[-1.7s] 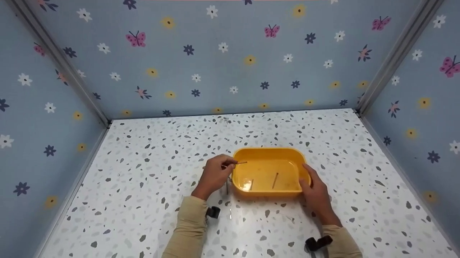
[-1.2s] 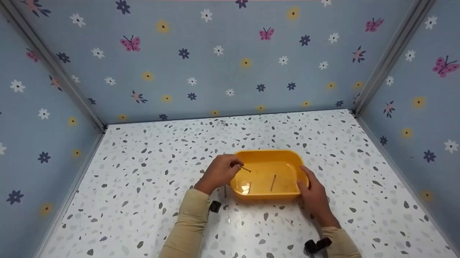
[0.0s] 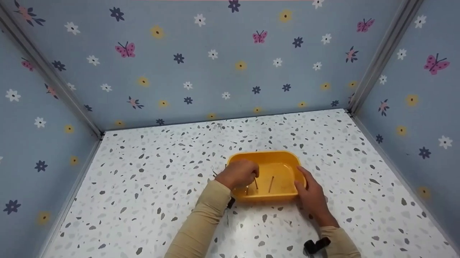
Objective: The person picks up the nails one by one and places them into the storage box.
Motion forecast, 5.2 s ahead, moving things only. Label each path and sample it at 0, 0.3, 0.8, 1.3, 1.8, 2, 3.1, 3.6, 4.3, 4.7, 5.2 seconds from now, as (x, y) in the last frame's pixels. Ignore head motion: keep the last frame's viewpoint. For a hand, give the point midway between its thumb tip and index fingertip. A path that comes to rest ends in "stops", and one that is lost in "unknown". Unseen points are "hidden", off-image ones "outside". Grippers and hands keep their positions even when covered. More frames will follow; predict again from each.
thin metal nail: (256, 183) (259, 184) (267, 193) hidden hidden hidden hidden hidden hidden hidden hidden
left hand: (250, 172) (254, 174) (259, 174) (257, 177) (249, 178) (244, 177) (211, 177) (213, 183) (218, 190) stops

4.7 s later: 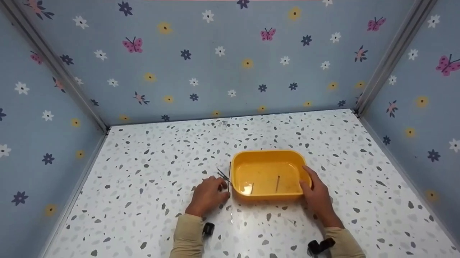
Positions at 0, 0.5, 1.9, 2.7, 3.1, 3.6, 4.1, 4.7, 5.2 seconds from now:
thin metal nail: (228, 188) (227, 188) (222, 188) (219, 182) (217, 181) (217, 178) (216, 175) stops
left hand: (223, 187) (223, 186) (211, 191) (212, 184) (213, 178) stops

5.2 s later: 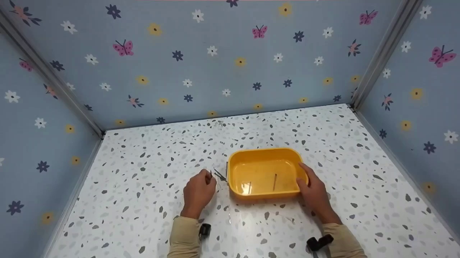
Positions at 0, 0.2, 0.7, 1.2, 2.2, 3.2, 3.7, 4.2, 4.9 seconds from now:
thin metal nail: (211, 175) (210, 175) (211, 174) (210, 170) (241, 172) (259, 178) (262, 176) (264, 179) (264, 185)
left hand: (207, 176) (207, 175) (207, 174) (208, 171) (237, 168) (254, 176) (257, 175) (258, 175) (257, 169)

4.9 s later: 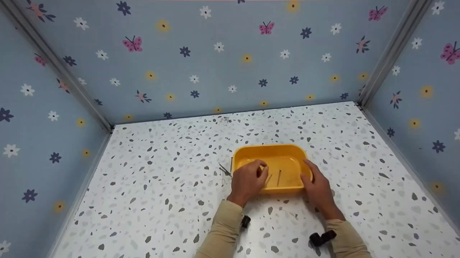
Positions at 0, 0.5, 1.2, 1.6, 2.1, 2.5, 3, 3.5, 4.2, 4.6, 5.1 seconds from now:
thin metal nail: (225, 168) (225, 168) (225, 168) (228, 172) (225, 170) (222, 168) (219, 167) (219, 165) (229, 168) (236, 166) (254, 170)
left hand: (261, 164) (241, 154) (225, 165) (222, 169) (217, 171) (216, 171) (216, 164) (216, 158) (220, 155) (226, 155) (246, 155)

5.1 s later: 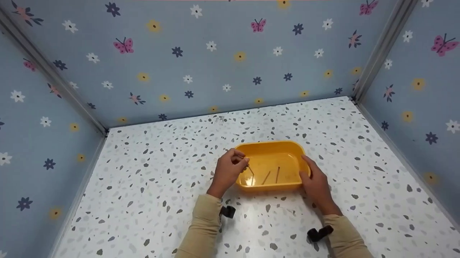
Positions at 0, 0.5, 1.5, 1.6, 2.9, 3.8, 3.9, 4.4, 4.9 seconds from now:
thin metal nail: (250, 169) (254, 174) (259, 178) stops
left hand: (242, 154) (251, 162) (255, 165) (255, 164) (221, 154) (220, 170) (220, 170) (219, 170) (214, 168)

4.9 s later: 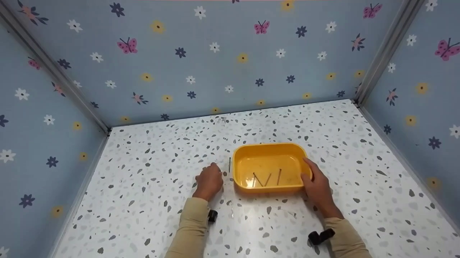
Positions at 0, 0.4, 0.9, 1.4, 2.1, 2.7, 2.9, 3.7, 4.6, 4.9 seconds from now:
thin metal nail: hidden hidden (220, 173) (222, 179) (219, 180) (225, 175) (227, 173) (231, 172) (240, 169) (246, 169)
left hand: (215, 169) (217, 169) (217, 171) (218, 171) (215, 165) (217, 161) (218, 160) (223, 158) (232, 155) (238, 156)

